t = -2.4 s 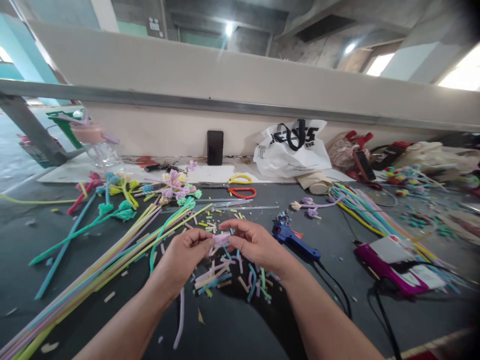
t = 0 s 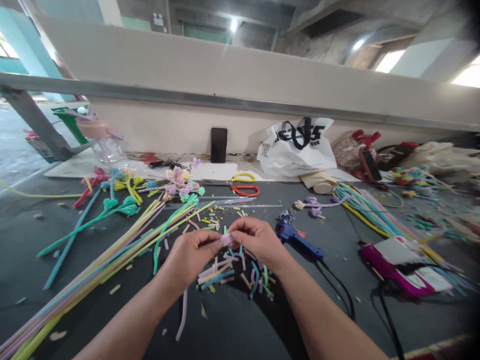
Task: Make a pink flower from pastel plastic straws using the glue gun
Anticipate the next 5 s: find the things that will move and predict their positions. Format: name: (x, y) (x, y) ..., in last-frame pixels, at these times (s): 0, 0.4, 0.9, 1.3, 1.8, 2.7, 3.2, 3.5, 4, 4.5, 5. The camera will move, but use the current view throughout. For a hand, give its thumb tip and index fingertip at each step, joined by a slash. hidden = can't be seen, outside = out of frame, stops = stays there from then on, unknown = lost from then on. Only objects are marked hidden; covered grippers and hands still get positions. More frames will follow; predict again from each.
pink straw flower with long stem: (224, 240) (225, 242) (225, 239) (216, 227) (216, 225) (218, 232) (222, 238) (223, 239) (223, 241) (223, 241) (222, 232)
left hand: (227, 242)/(228, 244) (223, 240)/(220, 255) (223, 240)/(216, 254) (214, 229)/(207, 242) (214, 229)/(208, 240) (215, 233)/(209, 247) (218, 240)/(215, 251) (218, 243)/(217, 254) (226, 243)/(220, 254) (227, 245)/(220, 254) (222, 236)/(217, 245)
right hand: (230, 234)/(231, 235) (231, 236)/(230, 236) (241, 221)/(235, 220) (245, 233)/(236, 235) (245, 227)/(240, 229) (235, 231)/(232, 239) (239, 234)/(231, 239) (242, 236)/(232, 241) (242, 239)/(231, 242) (239, 239)/(229, 241) (245, 221)/(241, 209)

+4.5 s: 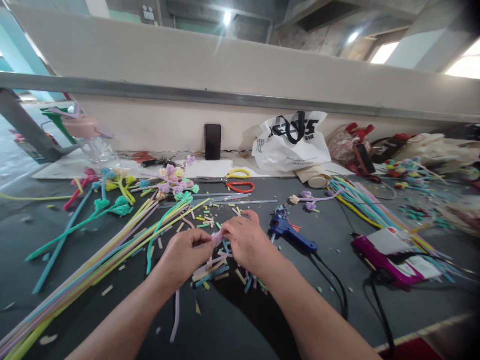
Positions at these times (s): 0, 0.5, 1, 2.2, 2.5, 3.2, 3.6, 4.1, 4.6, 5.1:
pink straw flower with long stem: (217, 238) (215, 229) (218, 234) (220, 241) (220, 240) (209, 218) (224, 202) (217, 210) stops
blue glue gun: (289, 232) (289, 232) (289, 232) (289, 232) (289, 232) (289, 232) (289, 232) (289, 232) (301, 206) (284, 197)
left hand: (220, 242)/(214, 251) (215, 232)/(210, 242) (218, 236)/(214, 246) (221, 240)/(215, 258) (221, 239)/(215, 258) (205, 224)/(207, 229) (220, 207)/(218, 214) (212, 214)/(208, 225) stops
right hand: (233, 235)/(223, 238) (238, 217)/(234, 205) (222, 231)/(219, 224) (227, 236)/(222, 235) (224, 232)/(221, 235) (239, 209)/(234, 213) (247, 212)/(241, 209) (258, 223)/(249, 214) (294, 217)/(297, 201) (277, 200)/(277, 193)

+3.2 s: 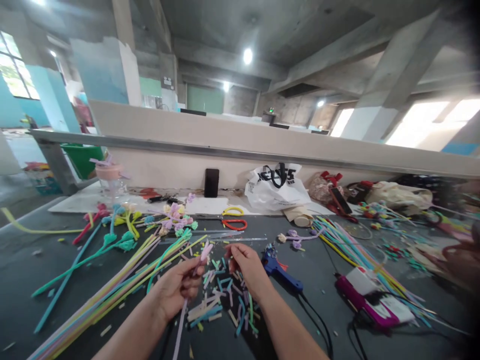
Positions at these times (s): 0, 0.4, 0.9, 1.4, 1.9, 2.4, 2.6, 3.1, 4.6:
pink straw flower with long stem: (205, 253) (219, 239) (212, 246) (216, 248) (215, 245) (216, 245) (216, 246) (217, 247) (214, 244)
blue glue gun: (279, 271) (279, 271) (279, 271) (280, 244) (258, 237) (242, 274) (241, 273) hidden (272, 260)
left hand: (202, 259)/(203, 264) (216, 244)/(213, 250) (209, 250)/(204, 260) (212, 250)/(209, 262) (210, 248)/(207, 259) (211, 246)/(209, 258) (211, 248)/(210, 260) (211, 249)/(210, 260) (210, 247)/(207, 257)
right hand: (231, 245)/(227, 249) (238, 248)/(233, 245) (247, 259)/(239, 250) (278, 255)/(280, 240) (258, 239)/(259, 234) (239, 284)/(244, 287) (236, 283)/(241, 287) unknown

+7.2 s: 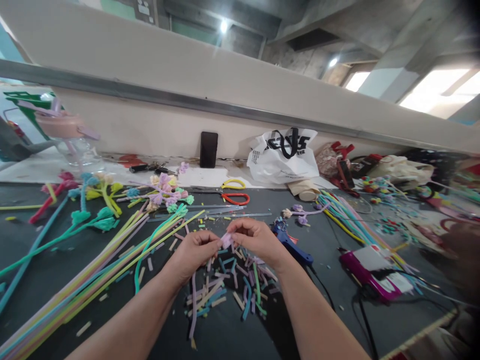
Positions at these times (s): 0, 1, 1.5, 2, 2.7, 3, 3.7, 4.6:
left hand: (223, 241)/(218, 252) (227, 249)/(225, 249) (226, 246)/(226, 243) (226, 244)/(226, 244) (228, 243)/(228, 249) (227, 242)/(225, 252) (225, 243)/(224, 241) (228, 244)/(227, 257)

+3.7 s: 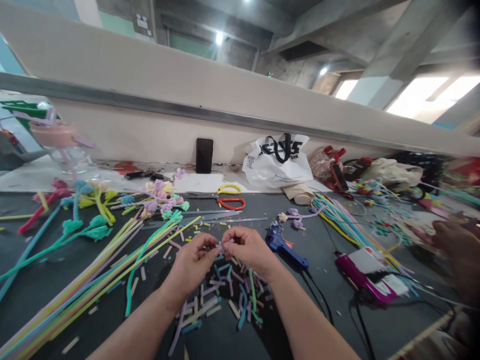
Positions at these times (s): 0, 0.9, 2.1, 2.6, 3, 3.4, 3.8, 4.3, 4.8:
pink straw flower with long stem: (221, 247) (226, 249) (224, 252) (263, 243) (245, 247) (226, 258) (218, 250) (221, 260) (224, 267)
left hand: (219, 249)/(219, 247) (222, 250)/(222, 263) (226, 260)/(231, 264) (205, 245)/(210, 240) (239, 253)/(241, 243) (227, 260)/(221, 275) (216, 255)/(212, 271) (217, 270)/(215, 278) (225, 266)/(223, 278)
right hand: (223, 248)/(224, 245) (223, 248)/(226, 242) (224, 244)/(228, 241) (271, 240)/(269, 233) (246, 250)/(245, 242) (225, 259)/(227, 254) (223, 256)/(220, 241) (225, 268)/(217, 250) (226, 265)/(228, 262)

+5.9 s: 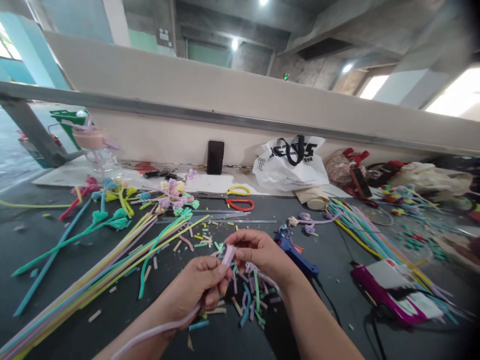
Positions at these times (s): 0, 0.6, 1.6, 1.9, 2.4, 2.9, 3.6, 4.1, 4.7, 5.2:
pink straw flower with long stem: (228, 256) (231, 266) (230, 258) (231, 259) (232, 264) (228, 259) (228, 263) (227, 255) stops
left hand: (230, 264)/(232, 279) (231, 264)/(239, 279) (230, 266)/(229, 277) (228, 266)/(230, 277) (231, 271)/(223, 282) (222, 265)/(222, 277) (231, 263)/(228, 286) (228, 264)/(229, 277) (231, 265)/(229, 280) (227, 266)/(224, 287)
right hand: (234, 255)/(228, 245) (236, 258)/(235, 257) (231, 270)/(225, 252) (231, 272)/(226, 254) (231, 276)/(227, 262) (232, 256)/(231, 252) (232, 256)/(234, 255) (236, 257)/(229, 241) (226, 261)/(229, 255) (222, 261)/(225, 255)

